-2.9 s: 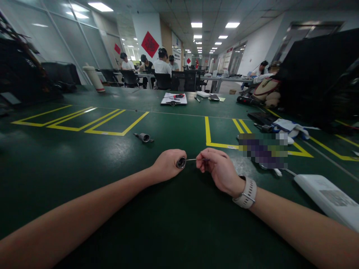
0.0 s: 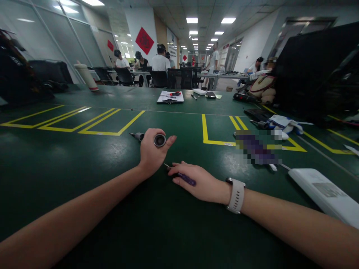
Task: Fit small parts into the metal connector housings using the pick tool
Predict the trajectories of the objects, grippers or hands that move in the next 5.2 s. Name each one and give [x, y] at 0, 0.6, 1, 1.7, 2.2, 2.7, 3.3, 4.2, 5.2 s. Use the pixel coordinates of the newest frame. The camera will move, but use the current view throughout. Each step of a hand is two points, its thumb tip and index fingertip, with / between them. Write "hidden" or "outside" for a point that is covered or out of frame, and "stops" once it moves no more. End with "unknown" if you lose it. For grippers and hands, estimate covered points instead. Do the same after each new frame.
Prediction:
cylindrical metal connector housing: [160, 140] [161, 151] [180, 171] [187, 182] [191, 191] [189, 194] [185, 180] [188, 176] [189, 191]
purple-handled pick tool: [181, 175] [222, 181] [232, 187] [236, 221] [224, 233] [221, 237] [233, 205] [240, 218] [224, 229]
small metal ring: hidden [202, 204] [202, 204] [199, 190] hidden hidden hidden hidden hidden
small dark ring: hidden [197, 207] [197, 207] [197, 207] [197, 207] [197, 207] [197, 207] [196, 198] hidden
left hand: [174, 136]/[165, 138] [179, 154]/[174, 145] [180, 179]/[183, 161] [190, 189]/[192, 173] [196, 196]/[198, 182] [194, 192]/[197, 185] [191, 187]/[188, 170] [192, 184]/[189, 170] [193, 191]/[195, 183]
right hand: [176, 183]/[166, 179] [216, 179]/[203, 181] [217, 173]/[222, 196] [217, 211]/[214, 223] [205, 225]/[203, 227] [204, 229]/[201, 231] [211, 191]/[218, 218] [219, 204]/[220, 226] [204, 219]/[202, 224]

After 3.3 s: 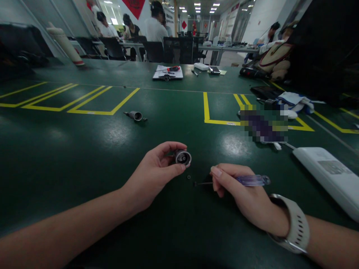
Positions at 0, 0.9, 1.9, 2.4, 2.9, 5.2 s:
cylindrical metal connector housing: [182, 158] [186, 154] [187, 169] [181, 154] [181, 147] [186, 161]
purple-handled pick tool: [234, 182] [242, 194] [224, 204] [236, 189] [227, 184] hidden
small dark ring: [195, 184] [195, 175] hidden hidden hidden hidden
left hand: [190, 165]/[186, 148] [191, 162]/[187, 148] [192, 169]/[193, 161] [188, 162]/[182, 145] [186, 152]/[182, 140] [189, 166]/[191, 152]
right hand: [211, 168]/[218, 194] [220, 181]/[220, 202] [203, 196]/[200, 200] [215, 181]/[211, 193] [209, 173]/[208, 194] unknown

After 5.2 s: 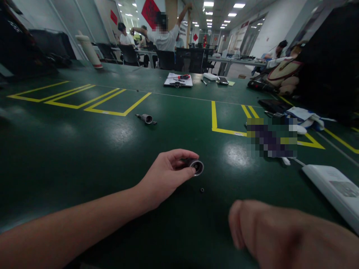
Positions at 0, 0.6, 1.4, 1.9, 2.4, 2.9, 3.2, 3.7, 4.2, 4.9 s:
cylindrical metal connector housing: [196, 167] [196, 168] [201, 177] [199, 179] [198, 177] [196, 175] [193, 165] [192, 158] [185, 160] [184, 124]
purple-handled pick tool: hidden [243, 195] [239, 216] [235, 219] [232, 218] [230, 219] [231, 223] [229, 202] [222, 191] [218, 130]
left hand: [199, 172]/[200, 158] [199, 172]/[200, 159] [202, 180]/[209, 167] [201, 178]/[209, 171] [200, 176]/[207, 168] [199, 174]/[204, 166] [198, 173]/[200, 158] [197, 168]/[197, 150] [196, 167]/[185, 156] [196, 129]/[188, 127]

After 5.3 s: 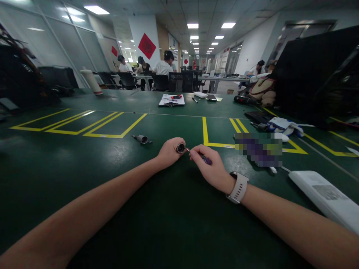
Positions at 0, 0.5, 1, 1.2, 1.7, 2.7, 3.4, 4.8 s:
right hand: [192, 153]/[191, 159] [199, 144]/[197, 153] [196, 147]/[196, 156] [200, 145]/[199, 152] [196, 149]/[195, 157] [201, 145]/[198, 151] stops

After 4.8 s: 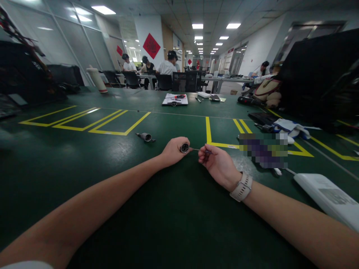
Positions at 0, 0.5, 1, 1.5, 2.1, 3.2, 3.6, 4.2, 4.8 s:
left hand: [192, 149]/[186, 151] [193, 152]/[188, 153] [194, 154]/[189, 154] [195, 154]/[189, 153] [192, 154]/[187, 152] [192, 154]/[188, 154] [191, 155]/[187, 155] [188, 156]/[187, 156] [188, 155]/[187, 156]
right hand: [205, 145]/[203, 150] [202, 145]/[201, 151] [201, 145]/[202, 152] [205, 143]/[204, 150] [206, 145]/[206, 153] [201, 147]/[200, 156] [201, 147]/[200, 157] [204, 144]/[202, 152] [204, 145]/[202, 152]

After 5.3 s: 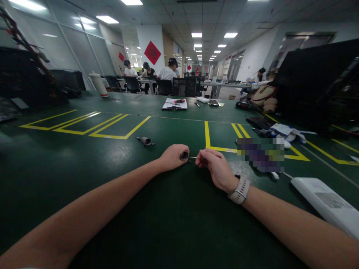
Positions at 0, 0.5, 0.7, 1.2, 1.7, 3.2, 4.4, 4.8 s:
right hand: [200, 151]/[199, 159] [199, 151]/[198, 160] [199, 152]/[199, 162] [203, 148]/[201, 156] [203, 147]/[200, 155] [203, 148]/[201, 155] [203, 148]/[202, 154] [205, 149]/[205, 154]

